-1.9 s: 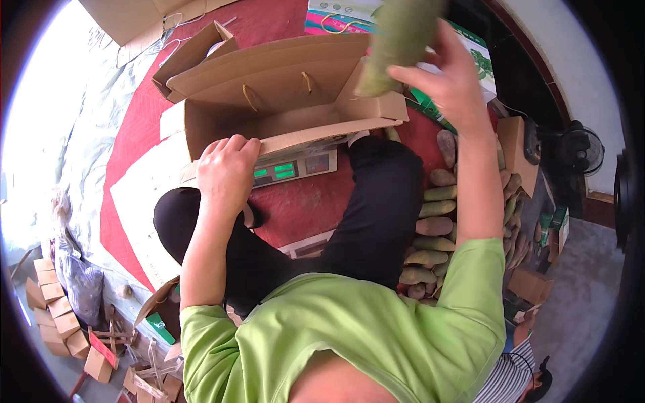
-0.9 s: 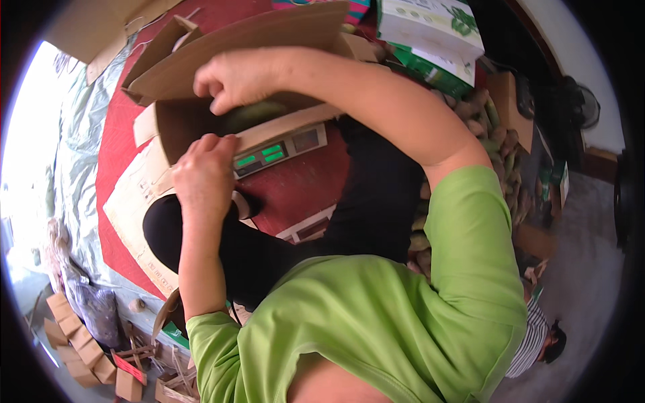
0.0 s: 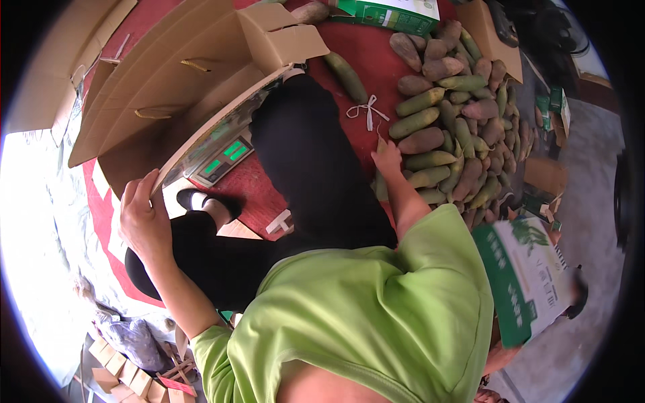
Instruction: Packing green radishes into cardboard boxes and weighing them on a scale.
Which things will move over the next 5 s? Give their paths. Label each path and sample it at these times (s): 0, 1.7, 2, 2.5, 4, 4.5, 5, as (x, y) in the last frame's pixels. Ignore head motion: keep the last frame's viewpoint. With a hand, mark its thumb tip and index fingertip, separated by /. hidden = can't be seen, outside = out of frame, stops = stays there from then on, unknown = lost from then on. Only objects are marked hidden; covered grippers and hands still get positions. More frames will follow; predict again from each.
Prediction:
open cardboard gift box with yellow handles: (192, 106) (164, 113) (163, 110) (176, 107) (160, 117) (153, 127) (153, 126)
green radish: (381, 185) (159, 91) (193, 112) hidden hidden hidden hidden
long green radish: (346, 77) (346, 77) (346, 77) (346, 77) hidden hidden (378, 35)
left hand: (156, 182)/(154, 172) (160, 180)/(159, 169) (157, 179)/(157, 170) (156, 184)/(155, 172) (165, 184)/(163, 176) (174, 180)/(173, 170) (170, 183)/(172, 169)
right hand: (371, 153)/(389, 142) (221, 80)/(192, 52) (241, 90)/(220, 80) (259, 17)/(247, 4) (330, 76)/(339, 83) (367, 70)/(358, 74) (397, 75)/(390, 65)

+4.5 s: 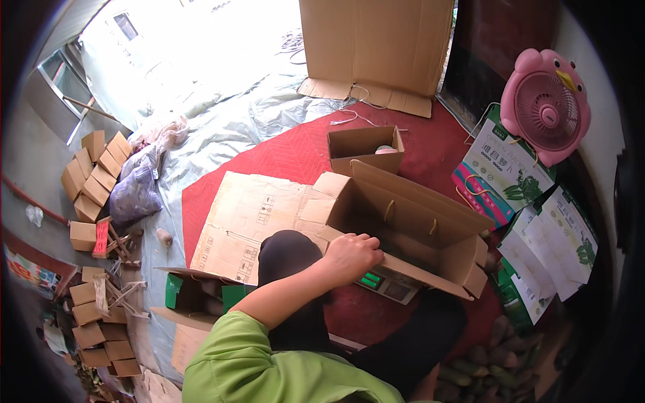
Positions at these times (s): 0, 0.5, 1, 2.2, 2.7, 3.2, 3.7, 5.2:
open cardboard gift box with yellow handles: (403, 232) (404, 232) (409, 235) (429, 244) (427, 242) (428, 240) (423, 242) (422, 237)
long green radish: hidden (502, 313) (442, 251) (427, 252) stops
green radish: hidden hidden hidden hidden outside outside (470, 363) hidden
left hand: (373, 262)/(377, 257) (369, 259)/(378, 257) (370, 262)/(378, 259) (368, 248)/(379, 244) (367, 249)/(374, 242) (365, 247)/(375, 243) (369, 254)/(379, 248) (367, 241)/(376, 238)
right hand: (472, 324)/(465, 321) (487, 341)/(489, 333) (461, 285)/(465, 271) (404, 366)/(405, 364) (429, 394)/(441, 388) (427, 392)/(430, 388) (469, 364)/(488, 360) (394, 371)/(395, 370)

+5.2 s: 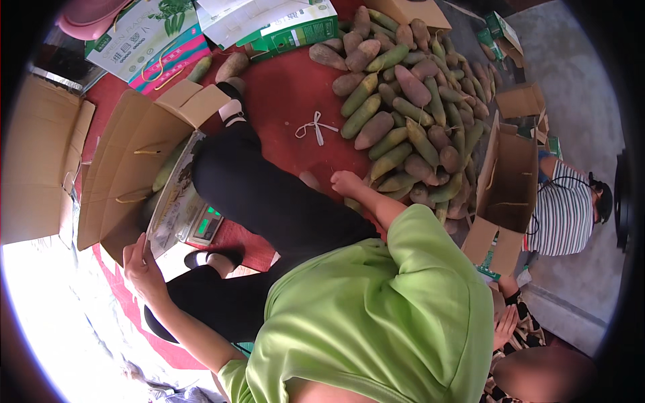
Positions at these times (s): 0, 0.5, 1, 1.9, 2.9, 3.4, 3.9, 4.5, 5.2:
open cardboard gift box with yellow handles: (146, 176) (147, 172) (147, 169) (143, 180) (138, 190) (143, 176) (148, 172) (145, 175) (143, 184)
green radish: (391, 160) (391, 160) (391, 160) (389, 145) (126, 136) (164, 171) hidden hidden hidden
green radish: (412, 111) (412, 111) (412, 111) (412, 111) (412, 111) (412, 111) (412, 111) (412, 111) (364, 93)
right hand: (333, 184)/(332, 182) (365, 181)/(362, 174) (377, 182)/(374, 175) (381, 153)/(377, 140) (137, 127)/(115, 107) (174, 130)/(164, 116) (372, 130)/(374, 114) (405, 142)/(407, 129) (375, 94)/(378, 75)

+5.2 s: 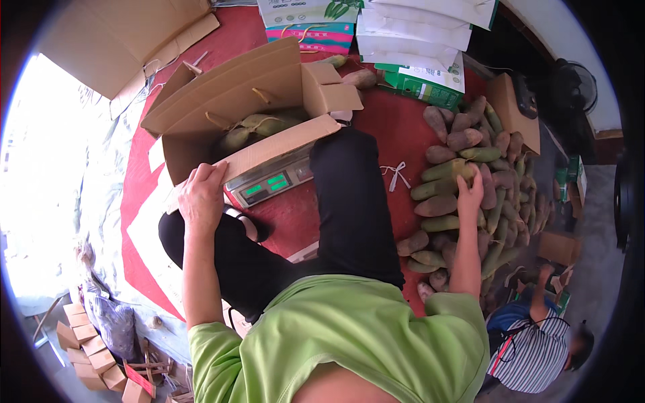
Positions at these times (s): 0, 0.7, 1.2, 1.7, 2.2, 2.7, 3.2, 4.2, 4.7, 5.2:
open cardboard gift box with yellow handles: (247, 121) (241, 117) (252, 117) (250, 113) (254, 112) (252, 122) (249, 124) (235, 129) (232, 132) (239, 139)
green radish: (388, 250) (388, 250) (388, 250) (388, 250) (388, 250) (385, 243) (389, 224) (400, 94) (258, 103) (229, 149)
left hand: (219, 179)/(224, 166) (217, 178)/(223, 165) (213, 175)/(220, 160) (211, 175)/(215, 160) (210, 171)/(214, 159) (208, 184)/(218, 165) (210, 179)/(210, 165) (225, 177)/(219, 168) (223, 174)/(215, 165) (218, 170)/(210, 154)
right hand: (460, 177)/(470, 164) (310, 87)/(315, 63) (382, 180)/(383, 173) (362, 231)/(367, 227) (389, 229)/(391, 225) (375, 247)/(390, 233) (376, 237)/(383, 228) (416, 98)/(436, 76) (266, 96)/(274, 59) (315, 55)/(313, 48)

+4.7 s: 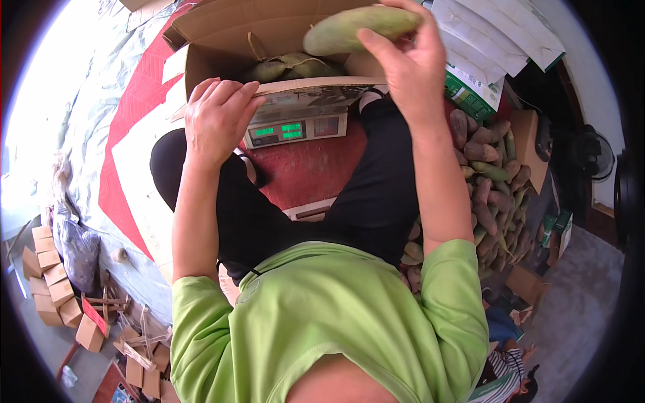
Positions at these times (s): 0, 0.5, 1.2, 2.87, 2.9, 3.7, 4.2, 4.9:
open cardboard gift box with yellow handles: (287, 55) (292, 66) (292, 66) (223, 58) (212, 63) (153, 260) (176, 277) hidden
green radish: (361, 29) (277, 72) hidden hidden hidden hidden hidden hidden
left hand: (261, 98)/(255, 85) (256, 92)/(254, 71) (258, 85)/(252, 56) (179, 107)/(176, 106) (171, 114)/(167, 112) (144, 308)/(143, 307) (135, 287)/(134, 282) (271, 131)/(278, 120)
right hand: (361, 29)/outside (403, 17)/(402, 11) (416, 32)/(413, 27) outside outside (143, 231)/(143, 224) (136, 176)/(140, 171) (475, 97)/(480, 95)

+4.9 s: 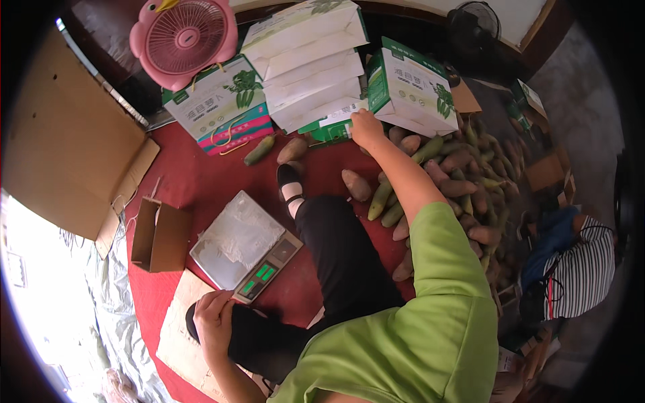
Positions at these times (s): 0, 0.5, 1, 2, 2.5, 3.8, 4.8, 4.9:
left hand: (230, 303)/(228, 295) (246, 278)/(246, 274) (247, 276)/(247, 271) (246, 276)/(246, 271) (244, 284)/(244, 276) (248, 283)/(248, 275) (245, 289)/(245, 278) (245, 290)/(245, 279)
right hand: (350, 129)/(353, 122) (378, 114)/(376, 105) (408, 137)/(405, 121) (406, 128)/(411, 107) (412, 185)/(414, 170) (405, 220)/(414, 206) (363, 206)/(367, 199) (360, 206)/(364, 198)

